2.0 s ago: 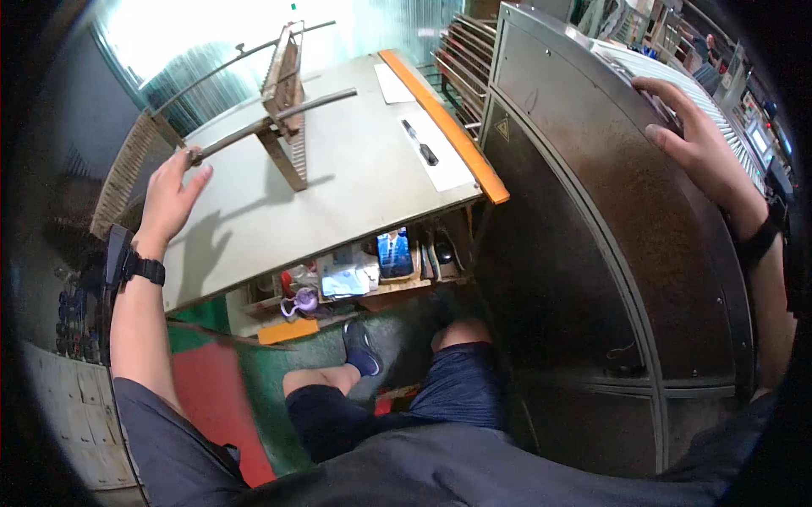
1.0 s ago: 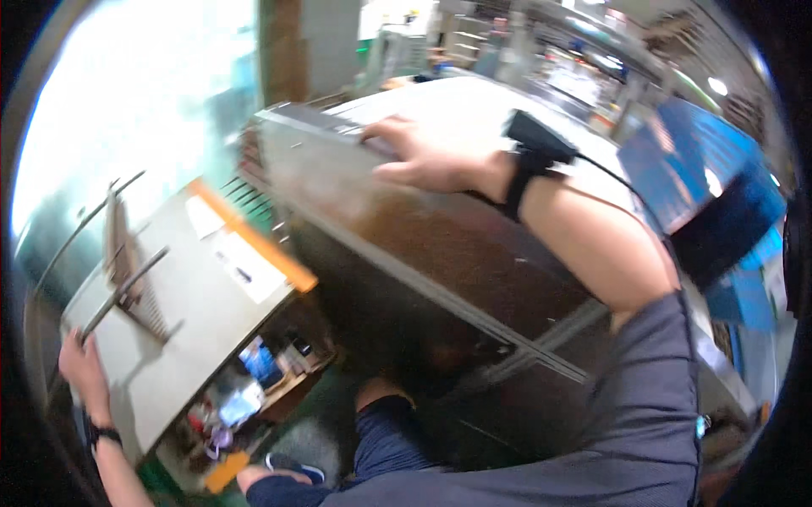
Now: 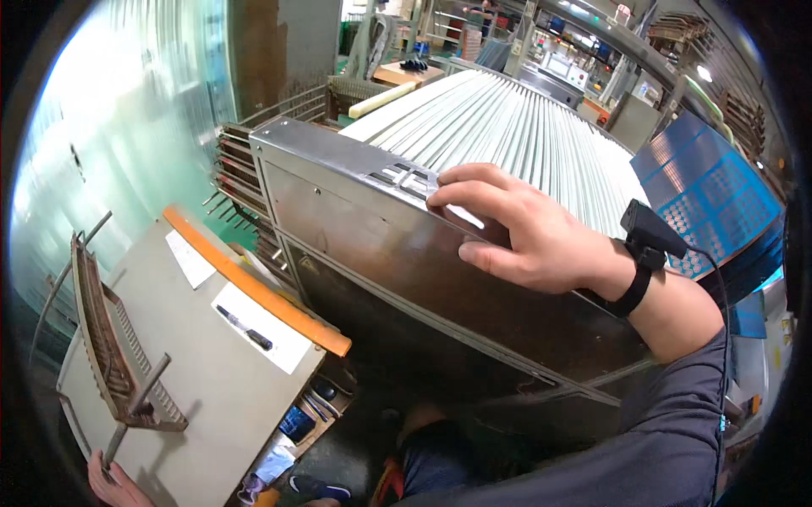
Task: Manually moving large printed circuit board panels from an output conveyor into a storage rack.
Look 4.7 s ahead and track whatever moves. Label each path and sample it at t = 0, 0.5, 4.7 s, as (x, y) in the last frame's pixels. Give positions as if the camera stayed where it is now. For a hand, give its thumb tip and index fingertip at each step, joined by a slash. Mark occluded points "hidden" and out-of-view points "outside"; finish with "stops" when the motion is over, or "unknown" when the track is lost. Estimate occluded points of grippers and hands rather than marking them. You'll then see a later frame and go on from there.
stack of blue circuit board panels: (708, 196) (708, 196) (624, 145)
slotted metal panel rack: (84, 377) (86, 378) (118, 440)
right hand: (476, 251)/(445, 200) (452, 231)/(428, 183) (738, 163)/(732, 147)

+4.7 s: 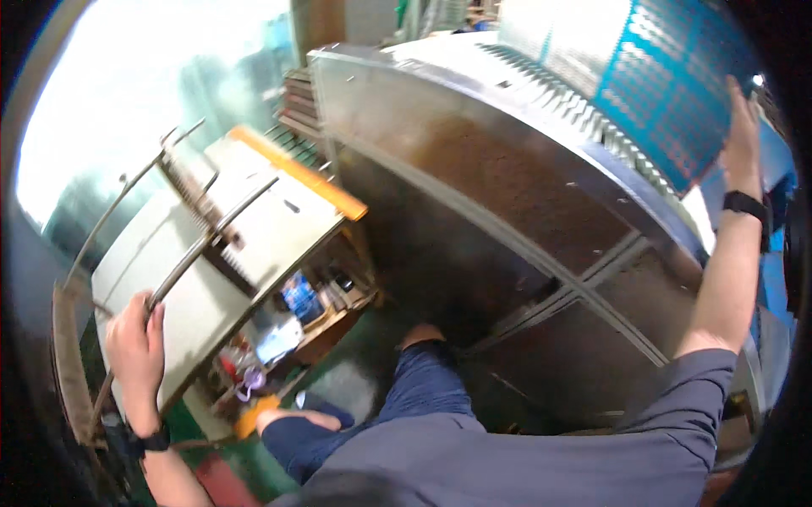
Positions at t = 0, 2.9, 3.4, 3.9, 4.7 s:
stack of blue circuit board panels: (628, 76) (55, 241) (42, 226) hidden hidden
slotted metal panel rack: (146, 260) (145, 306) stops

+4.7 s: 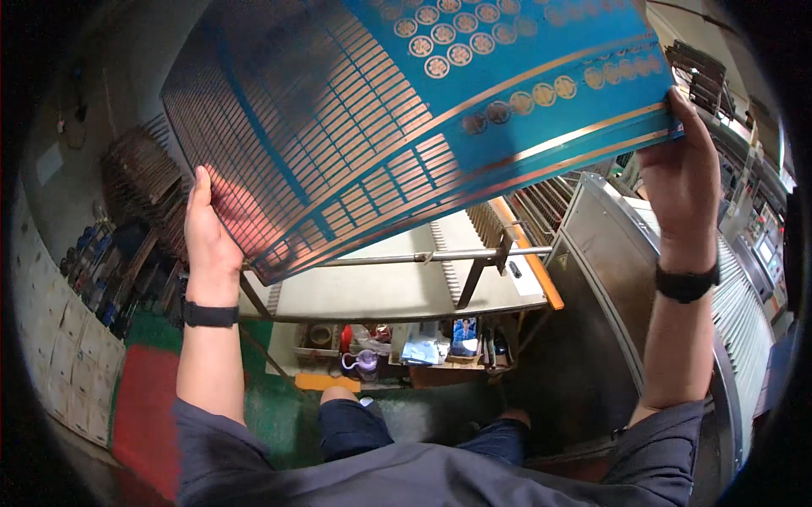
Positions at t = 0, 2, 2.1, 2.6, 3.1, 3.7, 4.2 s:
stack of blue circuit board panels: (406, 108) (474, 72) (431, 89) (398, 101) (402, 106) (393, 145) (392, 134)
left hand: (201, 170)/(219, 165) (255, 143)/(251, 138) (247, 157)/(249, 152) (228, 161)/(246, 146) (275, 152)/(269, 133) (264, 134)/(258, 122) (209, 132)/(213, 133)

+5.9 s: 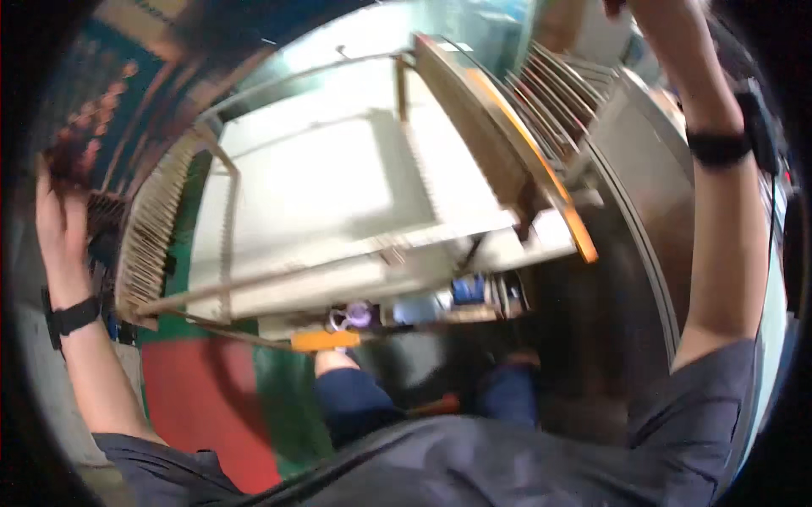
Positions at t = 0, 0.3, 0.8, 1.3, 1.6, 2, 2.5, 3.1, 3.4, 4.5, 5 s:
stack of blue circuit board panels: (216, 44) (244, 7) (248, 25) (267, 12) (280, 27) (281, 31) (282, 35) (266, 21) (270, 28) (265, 42) (281, 40)
left hand: (46, 163)/(62, 139) (83, 98)/(102, 85) (137, 91)/(146, 85) (134, 102)/(147, 97) (135, 101)/(149, 95) unknown
right hand: outside outside outside outside (420, 36)/(429, 36) (388, 145)/(405, 140) (397, 78)/(409, 78) (424, 18)/(431, 14) (428, 37)/(433, 32) (447, 44)/(452, 33) (433, 47)/(443, 43)

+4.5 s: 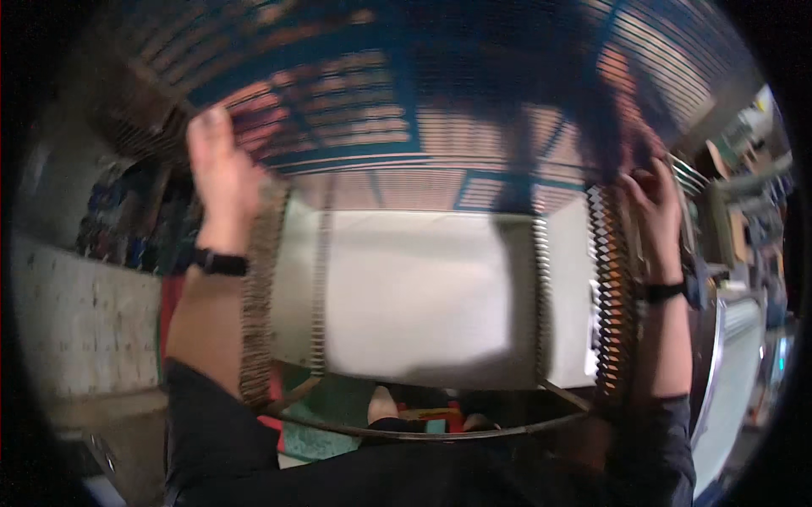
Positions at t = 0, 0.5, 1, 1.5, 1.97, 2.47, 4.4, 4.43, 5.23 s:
stack of blue circuit board panels: (438, 89) (462, 96) (421, 111) (458, 104) (429, 107) (462, 169) (444, 221) (441, 219) (432, 198)
slotted metal panel rack: (431, 298) (431, 298) (431, 298) (431, 298) (431, 298) (431, 298) (439, 288) (440, 287) (427, 280)
left hand: (215, 108)/(228, 103) (211, 114)/(205, 107) (212, 113)/(215, 104) (214, 119)/(202, 107) (219, 121)/(215, 110) (212, 118)/(215, 105) (168, 240)/(135, 202) (167, 240)/(133, 202) (192, 226)/(133, 197)
right hand: (623, 176)/(631, 159) (609, 172)/(618, 169) (633, 183)/(637, 162) (617, 180)/(620, 171) (629, 185)/(627, 172) (627, 176)/(628, 180) (641, 139)/(625, 115) (637, 133)/(622, 114) (604, 96)/(594, 81)

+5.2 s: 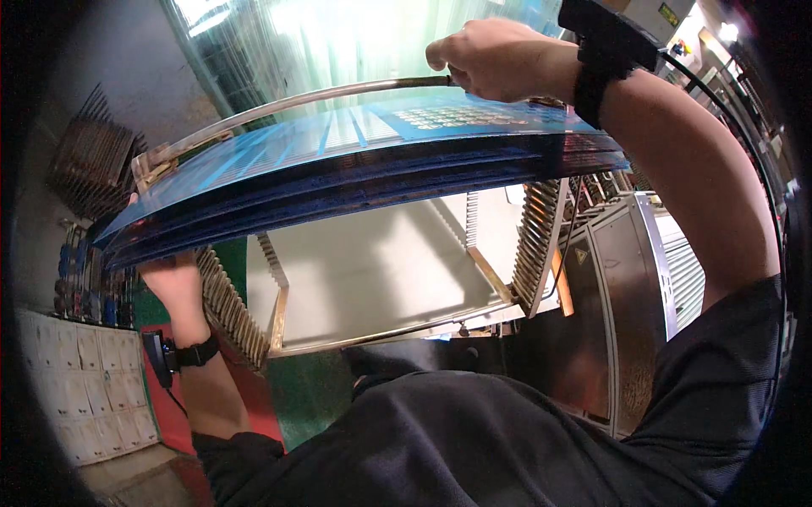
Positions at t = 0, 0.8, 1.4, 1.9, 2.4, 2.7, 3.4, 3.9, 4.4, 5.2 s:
stack of blue circuit board panels: (355, 171) (361, 162) (361, 168) (358, 168) (360, 164) (360, 165) (351, 169) (355, 170) (354, 114) (376, 172)
slotted metal panel rack: (362, 228) (368, 218) (374, 222) (372, 222) (369, 221) (372, 221) (367, 226) (369, 225) (365, 215) (391, 252)
left hand: (182, 221)/(136, 199) (170, 235)/(142, 226) (173, 239)/(148, 228) (174, 239)/(154, 228) (170, 239)/(150, 230) (174, 234)/(150, 225) (181, 229)/(143, 211) (182, 224)/(151, 204) (216, 293)/(184, 275) (212, 257)/(202, 246)
right hand: (454, 67)/(447, 60) (555, 161)/(570, 128) (559, 169)/(578, 134) (559, 168)/(572, 138) (569, 157)/(576, 139) (569, 158)/(575, 141) (571, 159)/(579, 128) (567, 157)/(581, 128) (551, 234)/(541, 232) (554, 235)/(546, 225)

